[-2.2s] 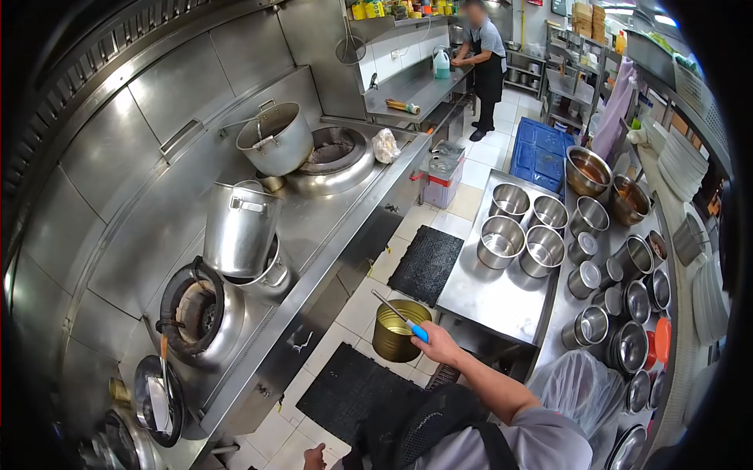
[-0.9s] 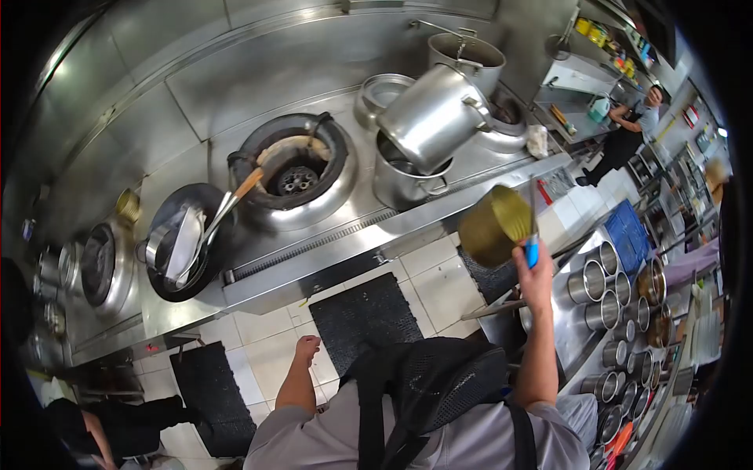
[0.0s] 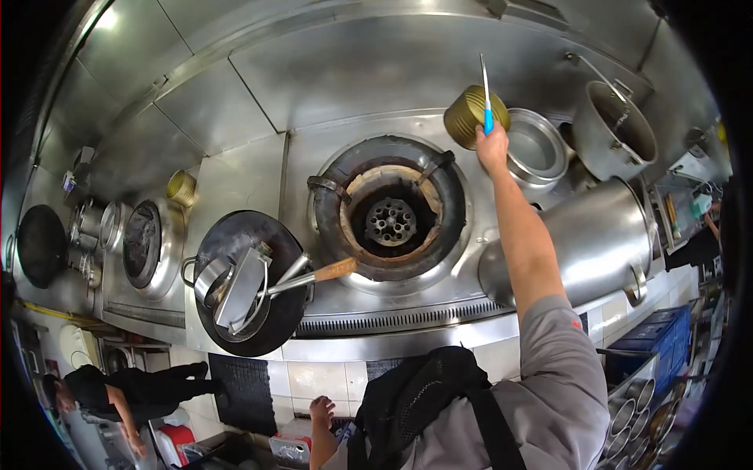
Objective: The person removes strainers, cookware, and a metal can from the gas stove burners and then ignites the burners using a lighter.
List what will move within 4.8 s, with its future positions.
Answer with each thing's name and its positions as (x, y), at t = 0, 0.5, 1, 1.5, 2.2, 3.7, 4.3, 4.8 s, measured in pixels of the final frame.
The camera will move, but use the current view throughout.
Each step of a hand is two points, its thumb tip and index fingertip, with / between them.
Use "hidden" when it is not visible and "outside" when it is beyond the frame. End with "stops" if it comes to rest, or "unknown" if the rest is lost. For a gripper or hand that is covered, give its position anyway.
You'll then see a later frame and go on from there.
gold ribbed metal can: (474, 117) (461, 135) stops
blue long-neck lighter: (488, 110) (467, 126) (468, 134) (469, 324) (538, 420) outside (532, 457) (497, 432)
left hand: (327, 398)/(326, 395) (324, 389)/(324, 389) (271, 354)/(278, 356) (262, 350)/(269, 356) (292, 369)/(270, 356) (366, 444)/(361, 440) (348, 467)/(347, 465) (338, 440)/(335, 434)
right hand: (479, 127)/(488, 129) (461, 142)/(469, 142) (452, 151)/(461, 145) (460, 337)/(469, 324) (527, 430)/(537, 423) outside (517, 465)/(524, 454) (485, 443)/(491, 430)

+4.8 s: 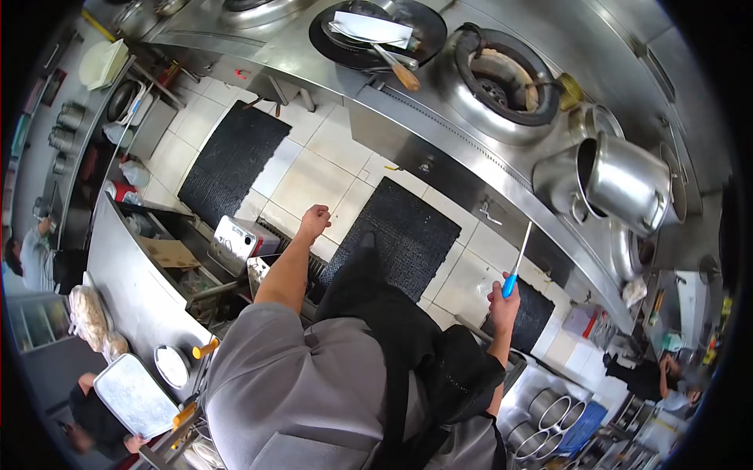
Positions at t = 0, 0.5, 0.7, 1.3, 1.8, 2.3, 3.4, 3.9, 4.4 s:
blue long-neck lighter: (513, 276) (512, 171) (513, 169) (514, 168) (511, 176) (484, 432) (507, 189) (519, 167) (521, 159)
left hand: (328, 215)/(327, 210) (361, 173)/(361, 178) (385, 166)/(386, 174) (389, 165)/(392, 169) (396, 170)/(396, 172) (397, 172)/(396, 174) (389, 166)/(390, 173) (405, 169)/(405, 171) (425, 167)/(422, 164)
right hand: (497, 283)/(504, 275) (498, 170)/(499, 167) (507, 165)/(504, 158) (502, 167)/(501, 167) (500, 176)/(501, 173) (490, 438)/(496, 443) (491, 195)/(496, 191) (512, 161)/(513, 155) (517, 158)/(525, 151)

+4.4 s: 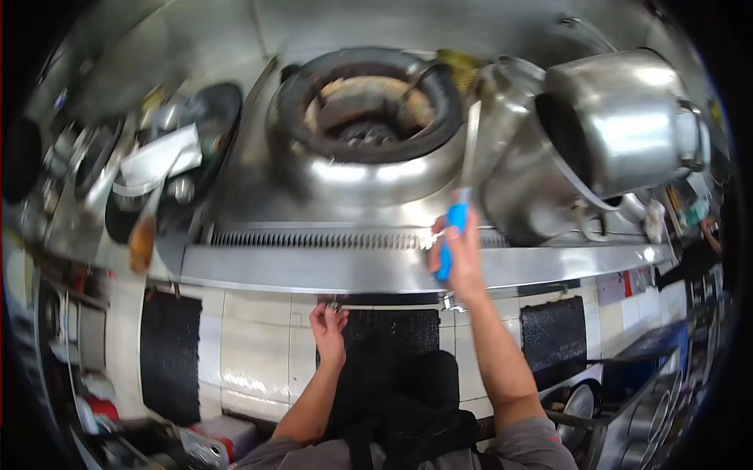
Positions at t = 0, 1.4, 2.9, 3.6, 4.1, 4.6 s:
blue long-neck lighter: (458, 220) (391, 93) (378, 115) (382, 114) (380, 117) (376, 85)
right hand: (450, 226)/(456, 197) (396, 92)/(407, 96) (378, 113)/(392, 114) (383, 111)/(395, 112) (383, 115)/(395, 116) (381, 86)/(393, 87)

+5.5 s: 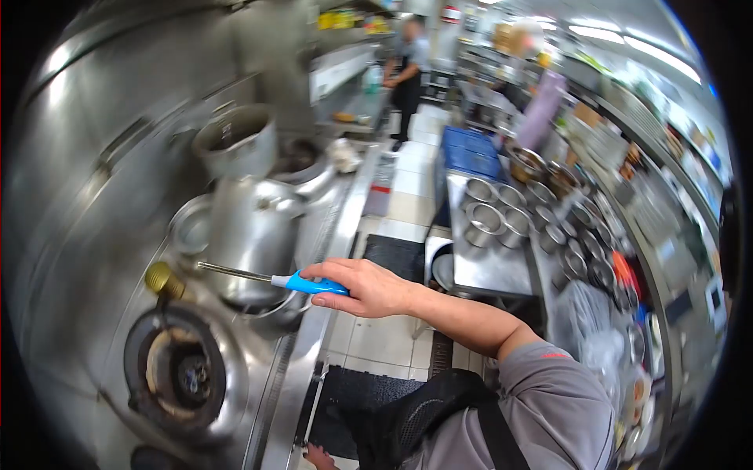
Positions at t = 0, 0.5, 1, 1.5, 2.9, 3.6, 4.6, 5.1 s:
blue long-neck lighter: (296, 283) (569, 357) (579, 369) (574, 405) outside outside outside outside
left hand: (307, 439)/(304, 445) (389, 398)/(378, 395) (481, 352)/(479, 350) (448, 368)/(445, 367) (459, 426)/(457, 424) outside/(440, 463) (443, 454)/(442, 453) (461, 462)/(460, 460)
right hand: (321, 304)/(310, 279) (568, 374)/(568, 359) (574, 384)/(577, 375) (563, 417)/(570, 411) outside outside outside outside

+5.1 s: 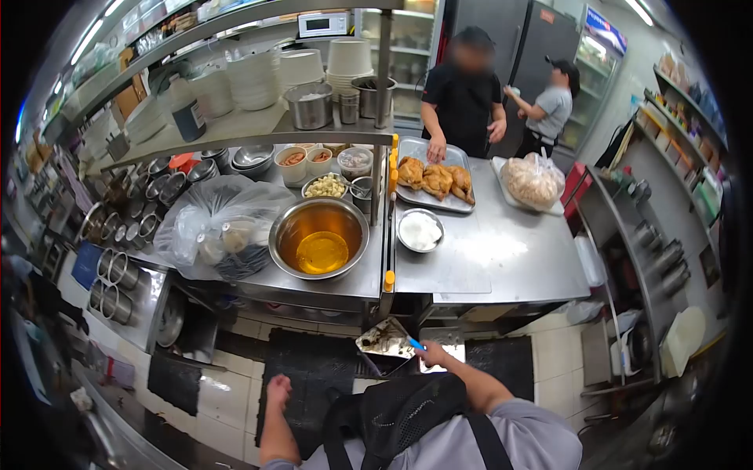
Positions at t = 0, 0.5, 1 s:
blue long-neck lighter: (414, 343) (399, 351) (384, 360)
left hand: (288, 379)/(288, 379) (324, 447)/(327, 450) (307, 462)/(306, 464)
right hand: (414, 351)/(419, 350) (440, 364)/(445, 362) (380, 364)/(382, 361)

